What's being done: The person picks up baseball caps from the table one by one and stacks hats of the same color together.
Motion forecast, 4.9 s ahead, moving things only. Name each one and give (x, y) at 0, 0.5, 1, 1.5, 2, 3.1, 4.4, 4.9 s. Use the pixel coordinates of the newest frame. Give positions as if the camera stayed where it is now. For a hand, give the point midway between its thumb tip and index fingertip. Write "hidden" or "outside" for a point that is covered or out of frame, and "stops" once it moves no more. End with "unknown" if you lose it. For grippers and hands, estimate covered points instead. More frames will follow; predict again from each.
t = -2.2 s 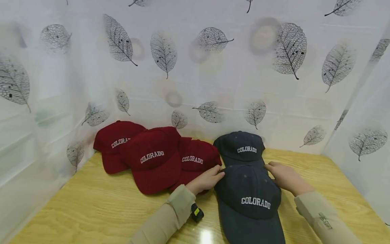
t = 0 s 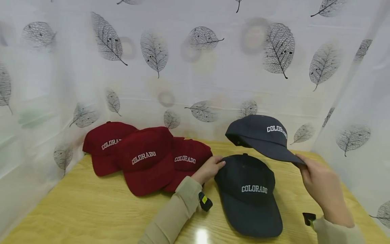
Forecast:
navy Colorado baseball cap: (261, 137) (274, 141) (268, 154) (263, 157) (250, 168) (246, 185) stops
left hand: (227, 164) (225, 159) (224, 164) (223, 163) (224, 160) (218, 170) (224, 193) (227, 195)
right hand: (298, 158) (326, 167) (326, 178) (318, 178) (275, 185) (263, 214) (271, 197) (271, 193)

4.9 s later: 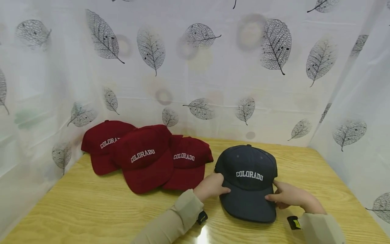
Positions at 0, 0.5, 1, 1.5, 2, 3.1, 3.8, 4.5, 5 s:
navy Colorado baseball cap: (247, 181) (250, 181) (249, 180) (247, 181) (247, 181) (246, 180) (263, 180) (272, 179) (272, 178)
left hand: (226, 191) (239, 172) (247, 172) (244, 173) (245, 174) (226, 188) (243, 189) (252, 187) (242, 182)
right hand: (269, 189) (266, 170) (253, 172) (250, 174) (251, 174) (268, 189) (284, 188) (294, 187) (283, 172)

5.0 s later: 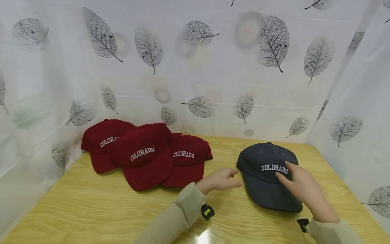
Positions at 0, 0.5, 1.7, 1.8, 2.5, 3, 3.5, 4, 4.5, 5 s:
red Colorado baseball cap: (143, 156) (143, 156) (143, 156) (143, 156) (144, 156) (144, 158) (146, 155) (172, 175) (198, 193) (202, 198)
left hand: (241, 179) (211, 168) (146, 144) (140, 142) (114, 141) (111, 138) (116, 132) (147, 142) (177, 156) (184, 163)
right hand: (281, 169) (245, 158) (235, 163) (235, 163) (235, 164) (235, 165) (235, 165) (234, 165) (231, 163) (228, 162)

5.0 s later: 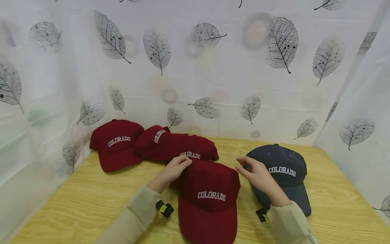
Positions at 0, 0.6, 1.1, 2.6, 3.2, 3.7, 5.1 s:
left hand: (191, 163) (200, 163) (204, 160) (199, 162) (193, 157) (193, 157) (184, 179)
right hand: (235, 164) (230, 163) (230, 170) (234, 161) (234, 162) (236, 161) (236, 165)

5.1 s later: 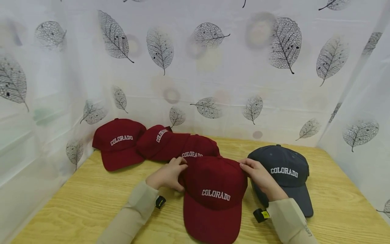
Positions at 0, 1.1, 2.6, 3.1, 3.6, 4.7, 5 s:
red Colorado baseball cap: (214, 197) (219, 192) (220, 187) (223, 190) (223, 190) (223, 193) (216, 187)
red Colorado baseball cap: (197, 150) (194, 152) (184, 155) (176, 160) (170, 164) (169, 157) (170, 153)
left hand: (186, 178) (183, 165) (172, 150) (163, 147) (155, 143) (131, 133) (127, 129)
right hand: (238, 165) (244, 162) (248, 160) (249, 159) (249, 159) (248, 159) (246, 158)

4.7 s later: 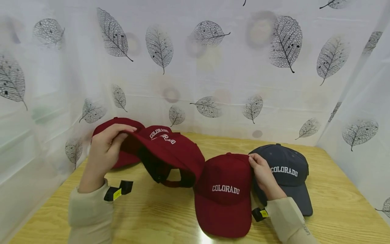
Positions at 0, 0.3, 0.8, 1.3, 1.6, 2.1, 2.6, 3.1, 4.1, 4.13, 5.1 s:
red Colorado baseball cap: (224, 193) (217, 187) (210, 187) (212, 192) (212, 192) (212, 192) (212, 192) (212, 192) (212, 192) (212, 192) hidden
red Colorado baseball cap: (169, 157) (170, 153) (163, 132) (176, 126) (192, 131) (206, 143) (214, 150) (218, 157) (216, 178) (216, 178) (214, 182)
left hand: (131, 132) (126, 128) (115, 121) (135, 127) (153, 135) (174, 146) (190, 156) (204, 166) (212, 209) (212, 210) (202, 197)
right hand: (248, 158) (245, 158) (238, 156) (243, 151) (243, 150) (245, 150) (246, 150) (248, 149) (248, 150) (248, 150) (248, 160)

